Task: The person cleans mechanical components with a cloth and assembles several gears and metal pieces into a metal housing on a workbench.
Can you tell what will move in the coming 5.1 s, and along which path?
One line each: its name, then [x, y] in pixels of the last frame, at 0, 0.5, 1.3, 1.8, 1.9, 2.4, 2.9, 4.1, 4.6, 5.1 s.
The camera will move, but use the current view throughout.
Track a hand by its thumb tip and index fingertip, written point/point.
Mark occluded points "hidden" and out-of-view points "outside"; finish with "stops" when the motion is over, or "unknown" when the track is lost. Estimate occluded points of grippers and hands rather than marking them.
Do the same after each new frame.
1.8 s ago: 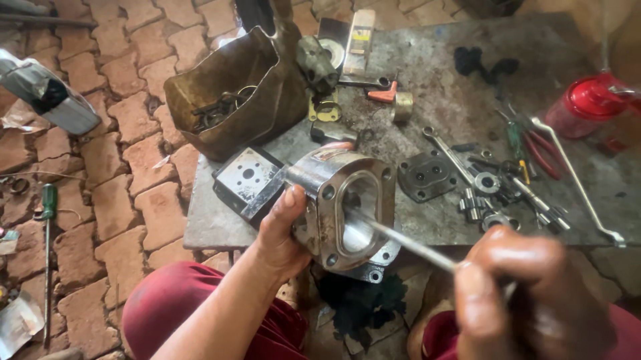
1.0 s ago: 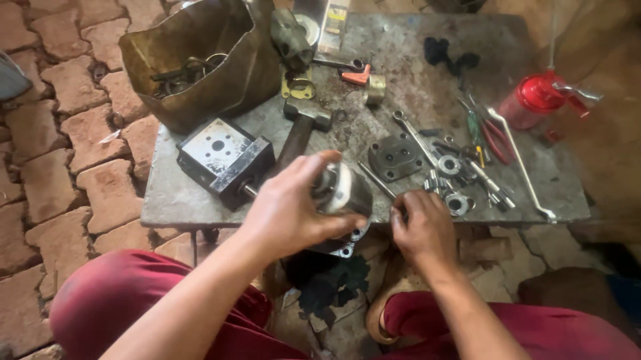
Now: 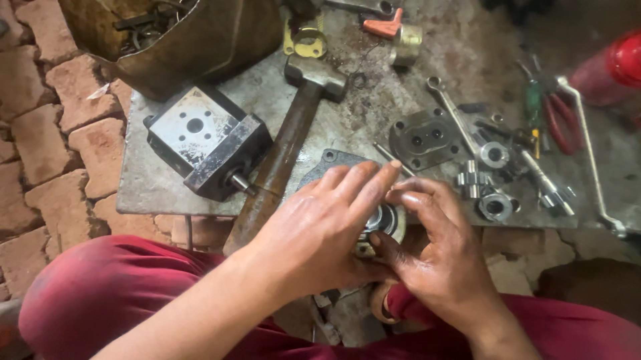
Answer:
metal bushing with curved black seal: [373, 217] [338, 217] [320, 203] [299, 193] [292, 190] [276, 191] [292, 189] [285, 189] [280, 185] [268, 184]
left hand: [382, 276]/[394, 160] [343, 248]/[335, 192] [327, 227]/[326, 179] [306, 221]/[299, 167] [302, 217]/[293, 163] [286, 219]/[277, 168] [301, 219]/[294, 165] [291, 218]/[285, 164] [283, 217]/[275, 164] [274, 212]/[266, 164]
right hand: [375, 241]/[388, 197] [380, 232]/[386, 196] [380, 243]/[368, 213] [365, 240]/[365, 212] [363, 236]/[363, 215] [362, 231]/[349, 206] [361, 227]/[355, 204] [363, 242]/[349, 210] [381, 253]/[372, 227] [403, 246]/[390, 221]

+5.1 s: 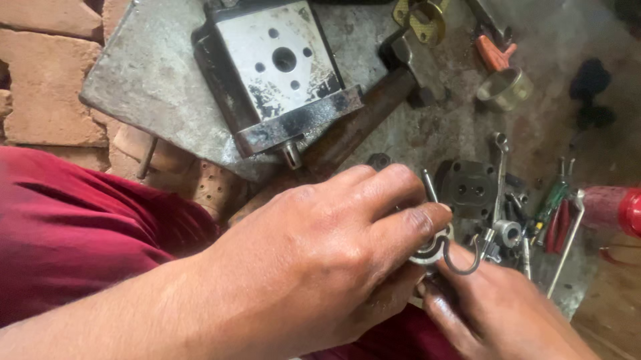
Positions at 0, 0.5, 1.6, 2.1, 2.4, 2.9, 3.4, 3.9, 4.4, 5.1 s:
metal bushing with curved black seal: [429, 245] [441, 248] [457, 221] [452, 235] [441, 239] [448, 252] [489, 267] [504, 337] [509, 351] hidden
round metal bushing: hidden hidden hidden [472, 261] [449, 245] [520, 275] [455, 288] [479, 314] [505, 355] hidden
left hand: [422, 289]/[444, 219] [425, 288]/[454, 217] [439, 257]/[496, 183] [435, 271]/[482, 199] [427, 272]/[475, 212] [428, 279]/[479, 230] [463, 288]/[523, 236] [472, 351]/[553, 322] outside [336, 222]/[373, 171]
right hand: [426, 298]/[417, 262] [406, 294]/[426, 259] [386, 281]/[406, 241] [458, 276]/[500, 256] [447, 267]/[476, 239] [511, 287]/[507, 243] [433, 303]/[434, 258] [457, 302]/[452, 266] [471, 333]/[486, 292] [490, 301]/[503, 272]

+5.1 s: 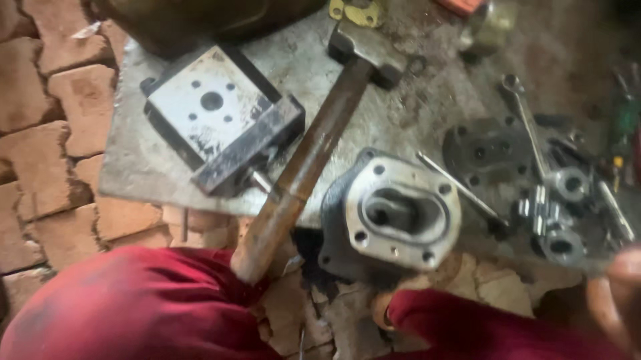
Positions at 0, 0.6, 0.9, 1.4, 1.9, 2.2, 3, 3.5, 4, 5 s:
metal bushing with curved black seal: hidden hidden [522, 199] [495, 272] [479, 278] [475, 267] [468, 261] [456, 266] [423, 248] [430, 273]
round metal bushing: hidden hidden [590, 228] [545, 294] [552, 335] [577, 314] [574, 304] [553, 299] [537, 274] [552, 294]
left hand: [314, 223]/[320, 158] [324, 200]/[322, 153] [315, 229]/[308, 179] [454, 319]/[431, 240] [480, 301]/[466, 270] [463, 291]/[468, 252] [475, 300]/[466, 252] [440, 279]/[447, 240] [407, 253]/[415, 230] [426, 296]/[425, 251]
right hand: [524, 258]/[533, 214] [509, 235]/[516, 194] [520, 241]/[522, 188] [477, 283]/[476, 218] [468, 313]/[493, 246] [508, 287]/[497, 243] [503, 275]/[492, 233] [583, 253]/[528, 219] [539, 274]/[506, 214] [533, 274]/[510, 259]

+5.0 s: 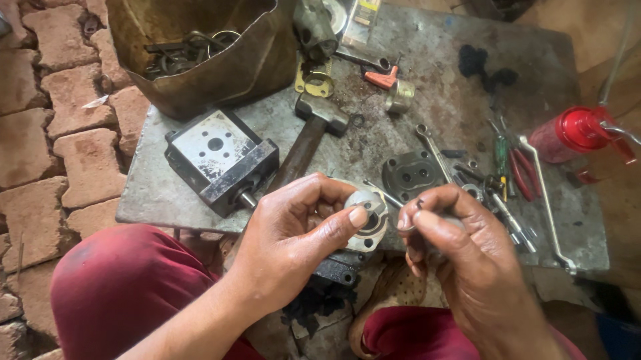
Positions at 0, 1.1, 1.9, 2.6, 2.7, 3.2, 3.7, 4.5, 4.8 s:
metal bushing with curved black seal: [365, 211] [360, 216] [366, 229] [364, 219] [364, 219] [366, 219] [363, 216] stops
round metal bushing: [441, 226] [412, 211] [411, 236] [406, 221] [407, 222] [404, 219] [402, 214] stops
left hand: [360, 217]/[364, 204] [347, 215]/[360, 205] [353, 223]/[368, 218] [354, 219]/[367, 205] [353, 219]/[367, 205] [365, 227]/[367, 209] [358, 222]/[364, 206] [357, 219]/[364, 196] [355, 217]/[362, 191]
right hand: [431, 217]/[420, 214] [403, 244]/[409, 180] [393, 268]/[412, 202] [407, 259]/[414, 186] [425, 243]/[412, 188] [430, 222]/[405, 195] [422, 220]/[402, 191] [417, 218]/[411, 197] [420, 223]/[412, 196]

